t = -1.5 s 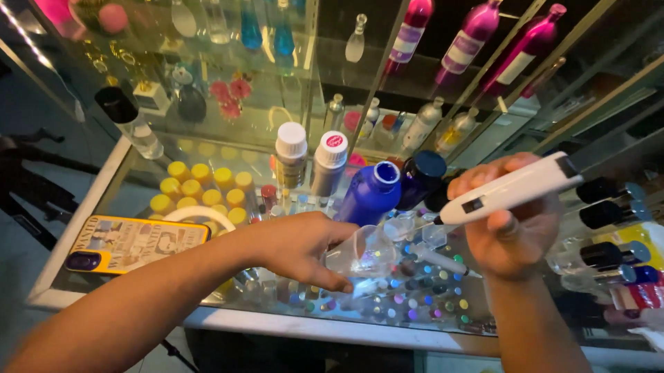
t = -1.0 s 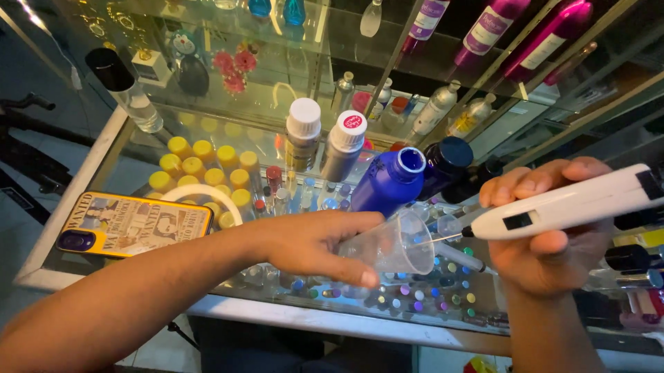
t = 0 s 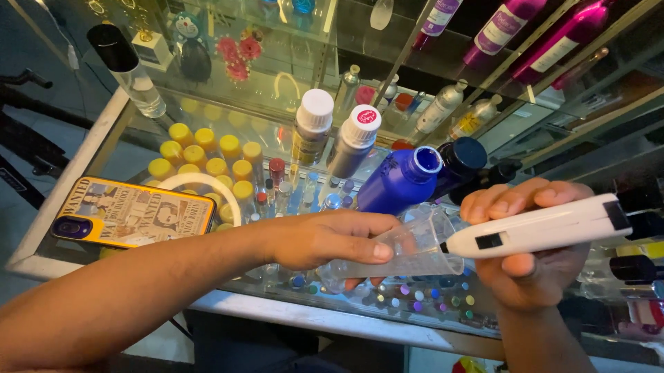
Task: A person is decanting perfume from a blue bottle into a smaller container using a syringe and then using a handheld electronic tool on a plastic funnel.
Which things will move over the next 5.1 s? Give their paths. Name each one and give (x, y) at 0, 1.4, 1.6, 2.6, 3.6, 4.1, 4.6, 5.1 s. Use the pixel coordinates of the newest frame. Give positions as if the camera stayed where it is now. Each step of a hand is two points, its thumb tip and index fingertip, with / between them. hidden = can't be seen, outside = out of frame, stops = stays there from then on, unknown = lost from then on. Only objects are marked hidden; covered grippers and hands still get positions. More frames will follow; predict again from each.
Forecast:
white handheld electric mixer: (534, 229) (545, 227) (532, 230) (567, 222) (528, 230) (563, 227) (532, 227) (524, 229)
right hand: (515, 266)/(541, 199) (525, 267)/(551, 199) (510, 271)/(536, 204) (560, 251)/(579, 190) (507, 266)/(532, 206) (544, 263)/(572, 199) (513, 262)/(538, 203) (501, 264)/(530, 204)

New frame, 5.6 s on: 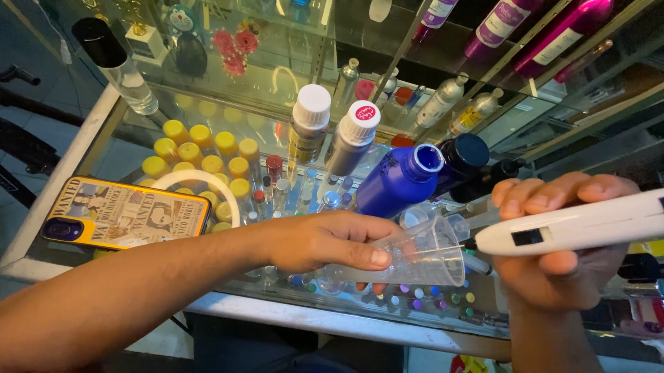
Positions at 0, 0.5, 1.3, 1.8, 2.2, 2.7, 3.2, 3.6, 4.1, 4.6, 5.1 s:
white handheld electric mixer: (573, 227) (554, 227) (536, 229) (588, 226) (554, 227) (532, 231) (572, 227) (577, 229) (537, 233) (529, 233) (578, 231)
right hand: (555, 263)/(584, 196) (529, 265)/(559, 199) (512, 266)/(544, 202) (575, 262)/(599, 194) (534, 267)/(561, 201) (512, 270)/(539, 206) (553, 265)/(575, 198) (557, 268)/(587, 199) (517, 270)/(544, 205) (510, 270)/(534, 207) (558, 270)/(585, 202)

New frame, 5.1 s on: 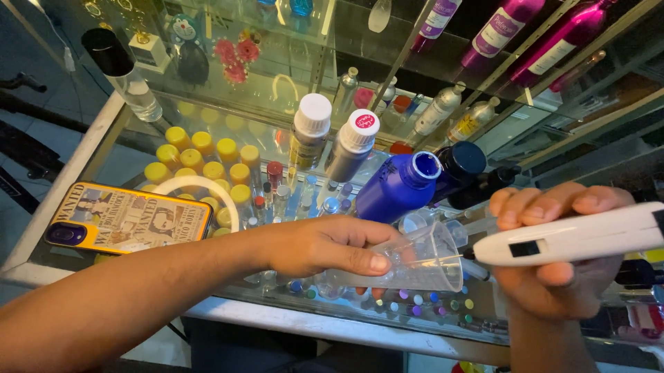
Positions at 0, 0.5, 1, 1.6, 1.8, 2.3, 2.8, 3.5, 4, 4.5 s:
white handheld electric mixer: (571, 236) (545, 239) (529, 239) (566, 237) (565, 238) (525, 238) (552, 236) (540, 238) (533, 239) (567, 235)
right hand: (552, 274)/(577, 208) (524, 275)/(551, 212) (510, 276)/(535, 215) (549, 273)/(577, 210) (549, 274)/(577, 211) (503, 275)/(531, 214) (533, 271)/(556, 209) (519, 274)/(545, 212) (512, 277)/(538, 212) (557, 271)/(580, 205)

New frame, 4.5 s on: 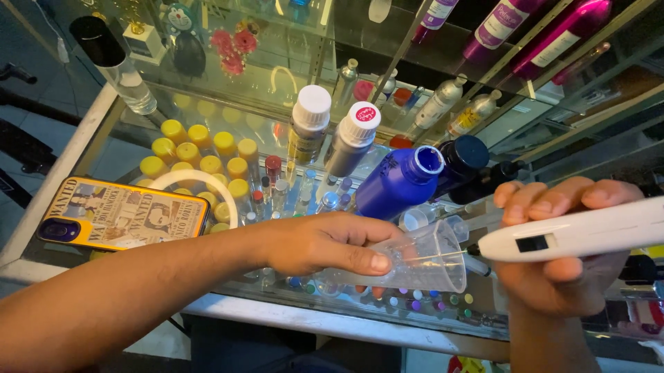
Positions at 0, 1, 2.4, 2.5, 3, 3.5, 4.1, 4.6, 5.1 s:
white handheld electric mixer: (575, 232) (540, 235) (578, 234) (574, 235) (530, 238) (580, 233) (567, 231) (534, 236) (532, 235)
right hand: (564, 269)/(588, 201) (521, 275)/(545, 207) (567, 273)/(594, 204) (557, 273)/(583, 206) (507, 280)/(534, 212) (569, 272)/(591, 203) (545, 271)/(577, 203) (512, 274)/(536, 210) (508, 277)/(536, 211)

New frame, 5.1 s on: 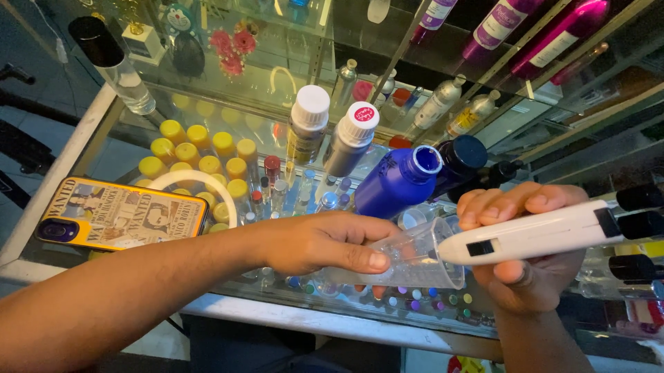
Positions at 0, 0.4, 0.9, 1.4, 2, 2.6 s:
white handheld electric mixer: (528, 234) (545, 232) (635, 244) outside outside outside
left hand: (382, 264)/(415, 268) (381, 265)/(414, 269) (382, 269)/(415, 275) (384, 274)/(414, 282) stops
right hand: (505, 276)/(533, 210) (523, 274)/(550, 205) outside outside outside outside

